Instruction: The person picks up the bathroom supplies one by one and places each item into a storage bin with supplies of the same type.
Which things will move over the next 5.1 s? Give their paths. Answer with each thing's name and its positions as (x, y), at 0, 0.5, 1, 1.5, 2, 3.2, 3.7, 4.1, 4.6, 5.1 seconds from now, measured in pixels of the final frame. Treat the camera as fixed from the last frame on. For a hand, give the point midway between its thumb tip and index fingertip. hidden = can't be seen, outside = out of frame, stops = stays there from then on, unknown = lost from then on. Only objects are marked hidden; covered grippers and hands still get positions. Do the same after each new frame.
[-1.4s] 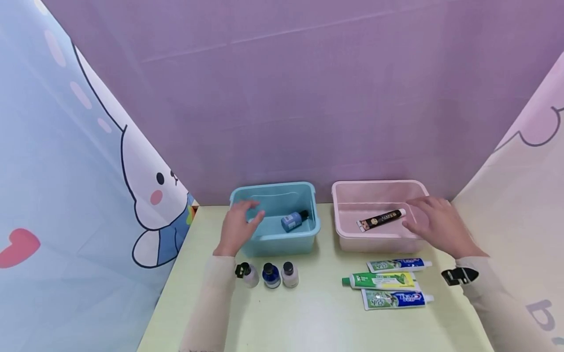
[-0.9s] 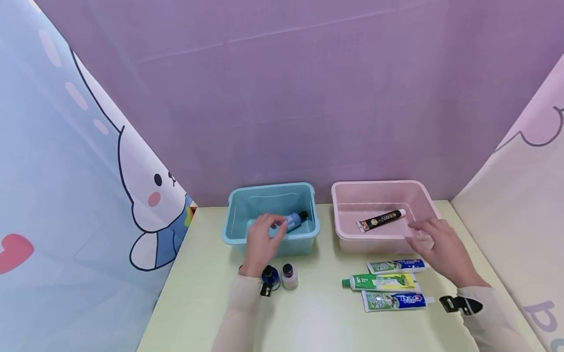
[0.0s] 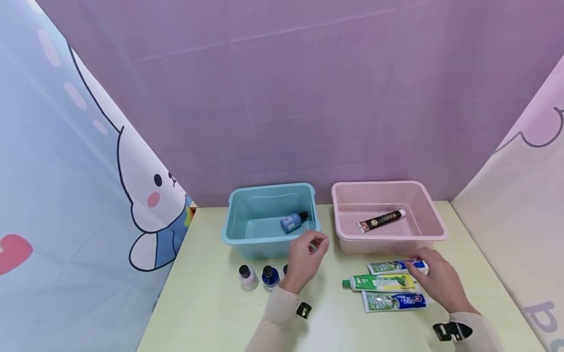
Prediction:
small blue and green toothpaste tube: (397, 267) (397, 267) (397, 267) (397, 267) (398, 267) (397, 266) (398, 265) (398, 263) (397, 259) (396, 252)
left hand: (327, 240) (339, 241) (338, 236) (340, 230) stops

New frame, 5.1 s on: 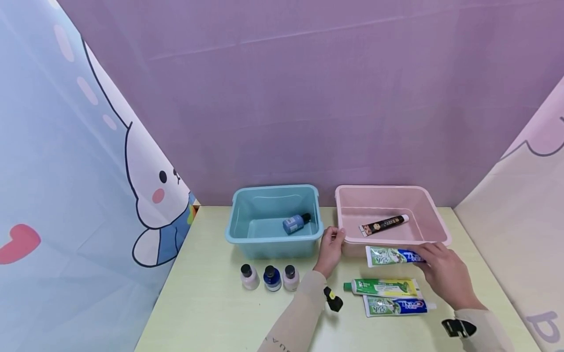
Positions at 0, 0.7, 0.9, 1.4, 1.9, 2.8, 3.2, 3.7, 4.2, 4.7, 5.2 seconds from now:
small blue and green toothpaste tube: (399, 256) (400, 243) (401, 236) (402, 223) (397, 216) (390, 215) (387, 217) (385, 219) (383, 221) (383, 224) (384, 227)
right hand: (411, 256) (411, 242) (415, 235) (415, 223) (408, 215) (401, 212) (397, 215) (393, 217) (392, 220) stops

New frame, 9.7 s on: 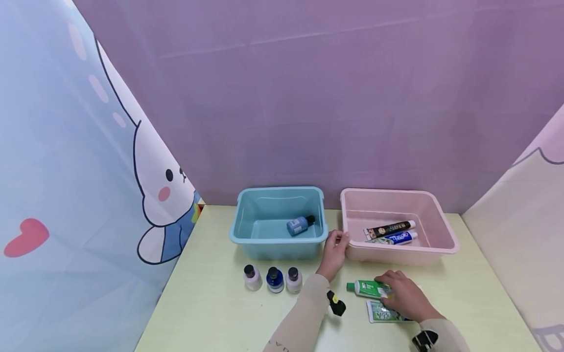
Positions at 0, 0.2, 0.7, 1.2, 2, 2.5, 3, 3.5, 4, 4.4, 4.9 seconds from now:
green and yellow toothpaste tube: (385, 290) (385, 290) (385, 290) (386, 289) (388, 283) (391, 280) (392, 276) (397, 273) (400, 267) (401, 260) (401, 247)
right hand: (376, 292) (376, 292) (375, 292) (376, 290) (379, 286) (384, 281) (387, 277) (392, 272) (393, 266) (396, 260) (394, 246)

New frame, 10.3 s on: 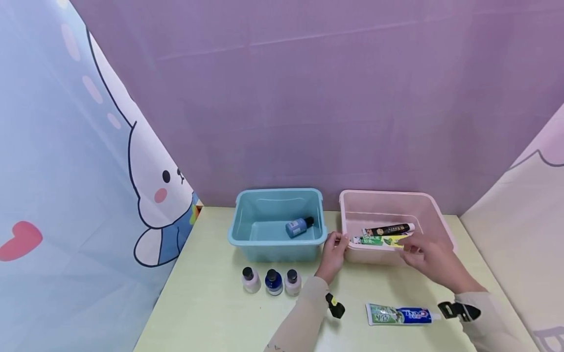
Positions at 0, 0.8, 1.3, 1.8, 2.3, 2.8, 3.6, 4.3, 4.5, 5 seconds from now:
large blue and green toothpaste tube: (402, 316) (402, 316) (402, 314) (402, 315) (402, 316) (402, 315) (400, 308) (398, 298) (398, 294) (398, 285)
right hand: (398, 252) (391, 299) (394, 315) (397, 320) (399, 319) (399, 318) (397, 311) (396, 299) (396, 296) (395, 286)

